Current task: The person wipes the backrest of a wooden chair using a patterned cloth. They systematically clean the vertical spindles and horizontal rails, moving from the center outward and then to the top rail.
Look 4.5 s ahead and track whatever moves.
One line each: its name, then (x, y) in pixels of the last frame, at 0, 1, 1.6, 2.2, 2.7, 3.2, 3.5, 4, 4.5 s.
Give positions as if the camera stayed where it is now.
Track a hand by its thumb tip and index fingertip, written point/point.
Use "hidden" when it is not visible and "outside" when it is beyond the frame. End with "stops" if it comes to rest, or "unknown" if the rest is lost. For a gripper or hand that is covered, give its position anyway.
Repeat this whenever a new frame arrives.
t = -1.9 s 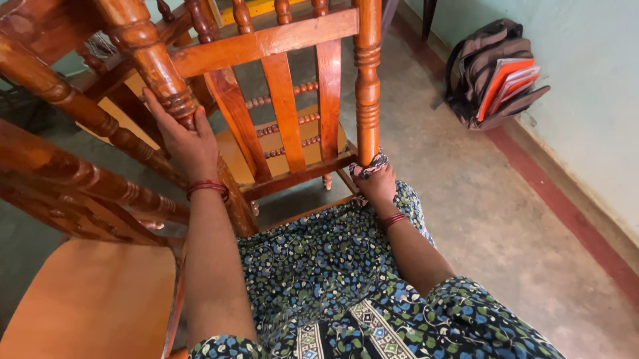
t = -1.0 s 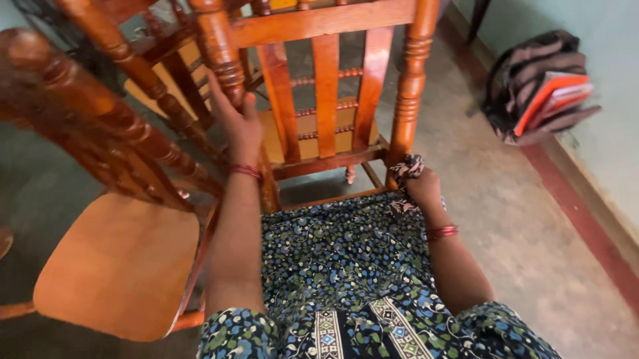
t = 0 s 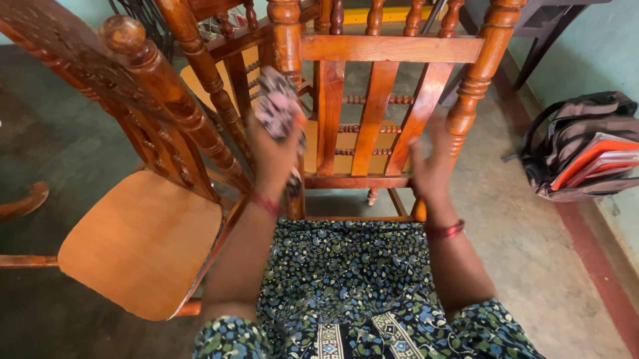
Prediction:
black and pink patterned cloth: (279, 108) (298, 37) (261, 44) (296, 96) (286, 87) (281, 99) (290, 102) (295, 143) (277, 112)
left hand: (301, 118)/(276, 100) (341, 59)/(297, 18) (294, 29)/(285, 37) (337, 107)/(282, 84) (306, 79)/(290, 70) (295, 84)/(290, 74) (305, 106)/(272, 92) (310, 133)/(288, 122) (297, 91)/(295, 82)
right hand: (408, 142)/(427, 120) (442, 115)/(486, 99) stops

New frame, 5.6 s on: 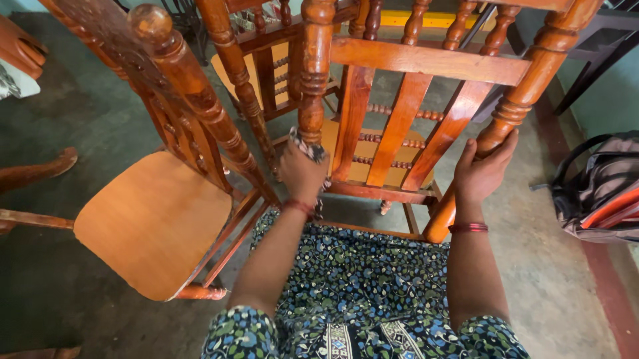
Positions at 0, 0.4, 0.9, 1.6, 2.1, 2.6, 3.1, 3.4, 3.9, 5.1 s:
black and pink patterned cloth: (310, 156) (297, 147) (302, 159) (306, 181) (314, 96) (307, 103) (315, 136) (315, 97) (397, 7) outside
left hand: (328, 157)/(299, 141) (309, 138)/(316, 127) (323, 159)/(304, 140) (326, 178)/(291, 162) (340, 83)/(318, 62) (328, 94)/(322, 80) (325, 135)/(327, 120) (341, 111)/(316, 77) (404, 53)/(404, 23) (380, 30)/(373, 1)
right hand: (470, 141)/(518, 131) (471, 140)/(519, 132) (470, 143)/(517, 132) (470, 143)/(517, 133) (473, 142)/(521, 131) (473, 144)/(522, 134) (471, 144)/(519, 133) (472, 144)/(520, 134) (475, 145)/(526, 133) (411, 30)/outside

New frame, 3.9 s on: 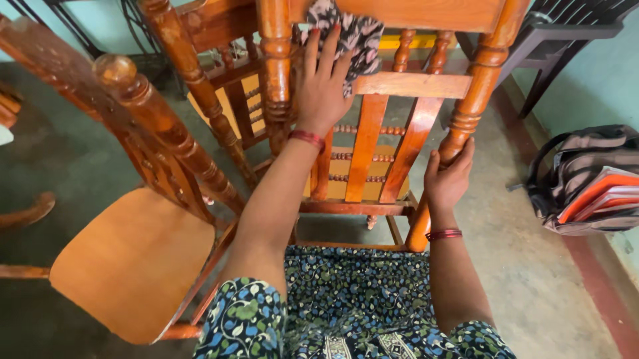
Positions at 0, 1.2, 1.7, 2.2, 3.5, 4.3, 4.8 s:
black and pink patterned cloth: (341, 40) (352, 20) outside (495, 22) outside (481, 78) (464, 158)
left hand: (354, 78)/(349, 53) (325, 62)/(320, 37) (340, 84)/(314, 54) (340, 85)/(315, 58) (341, 86)/(314, 63) stops
right hand: (433, 152)/(474, 138) (351, 60)/(347, 10) outside (471, 56)/(486, 24) outside (476, 84)/(506, 65) (469, 158)/(483, 145)

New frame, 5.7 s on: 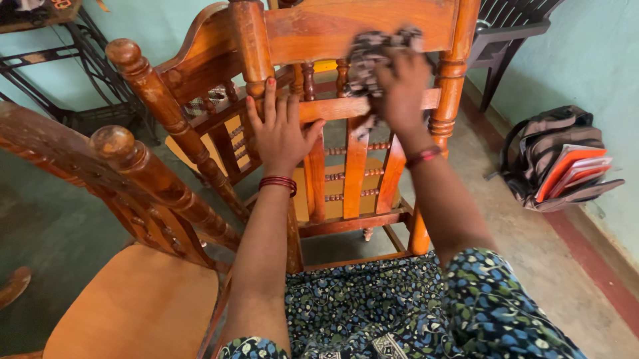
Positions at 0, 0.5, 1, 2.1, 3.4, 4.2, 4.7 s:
black and pink patterned cloth: (377, 64) (362, 92) (410, 105) (379, 205) (340, 163) (334, 170) (331, 198)
right hand: (374, 85)/(374, 68) (334, 114)/(349, 91) (396, 123)/(395, 108) (383, 194)/(384, 193) (336, 185)/(337, 160) (337, 180)/(333, 168) (324, 186)/(327, 178)

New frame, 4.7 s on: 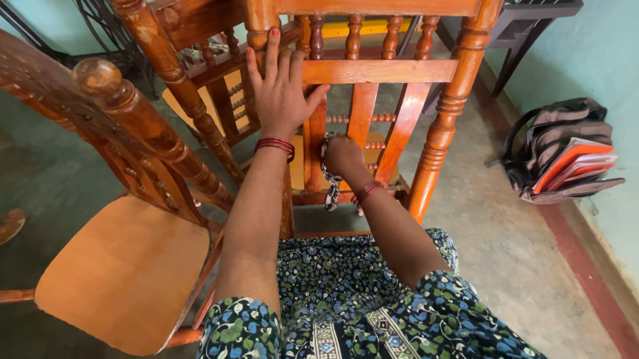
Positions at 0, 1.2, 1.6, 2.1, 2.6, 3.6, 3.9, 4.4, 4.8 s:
black and pink patterned cloth: (332, 165) (329, 139) (328, 132) (330, 135) (330, 108) (335, 198) (414, 81) (359, 156) (365, 175)
left hand: (327, 84)/(297, 52) (326, 85)/(297, 54) (326, 85)/(296, 48) (325, 85)/(297, 50) (319, 77)/(296, 50) stops
right hand: (326, 151)/(330, 143) (326, 126)/(335, 121) (329, 129)/(336, 114) (332, 145)/(334, 138) (318, 129)/(337, 106) (337, 188)/(340, 178) (406, 92)/(439, 79) (348, 173)/(347, 161) (360, 190)/(354, 173)

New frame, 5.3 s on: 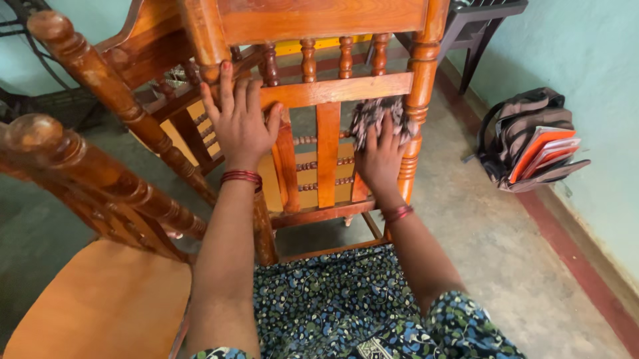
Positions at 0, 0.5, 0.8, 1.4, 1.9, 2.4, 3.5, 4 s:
black and pink patterned cloth: (380, 122) (363, 187) (358, 153) (395, 90) (379, 31) outside (411, 160) (484, 115)
right hand: (361, 147)/(370, 125) (353, 209)/(356, 190) (357, 169)/(355, 145) (389, 110)/(385, 94) (352, 58)/(372, 21) outside (396, 177)/(400, 164) (506, 112)/(512, 104)

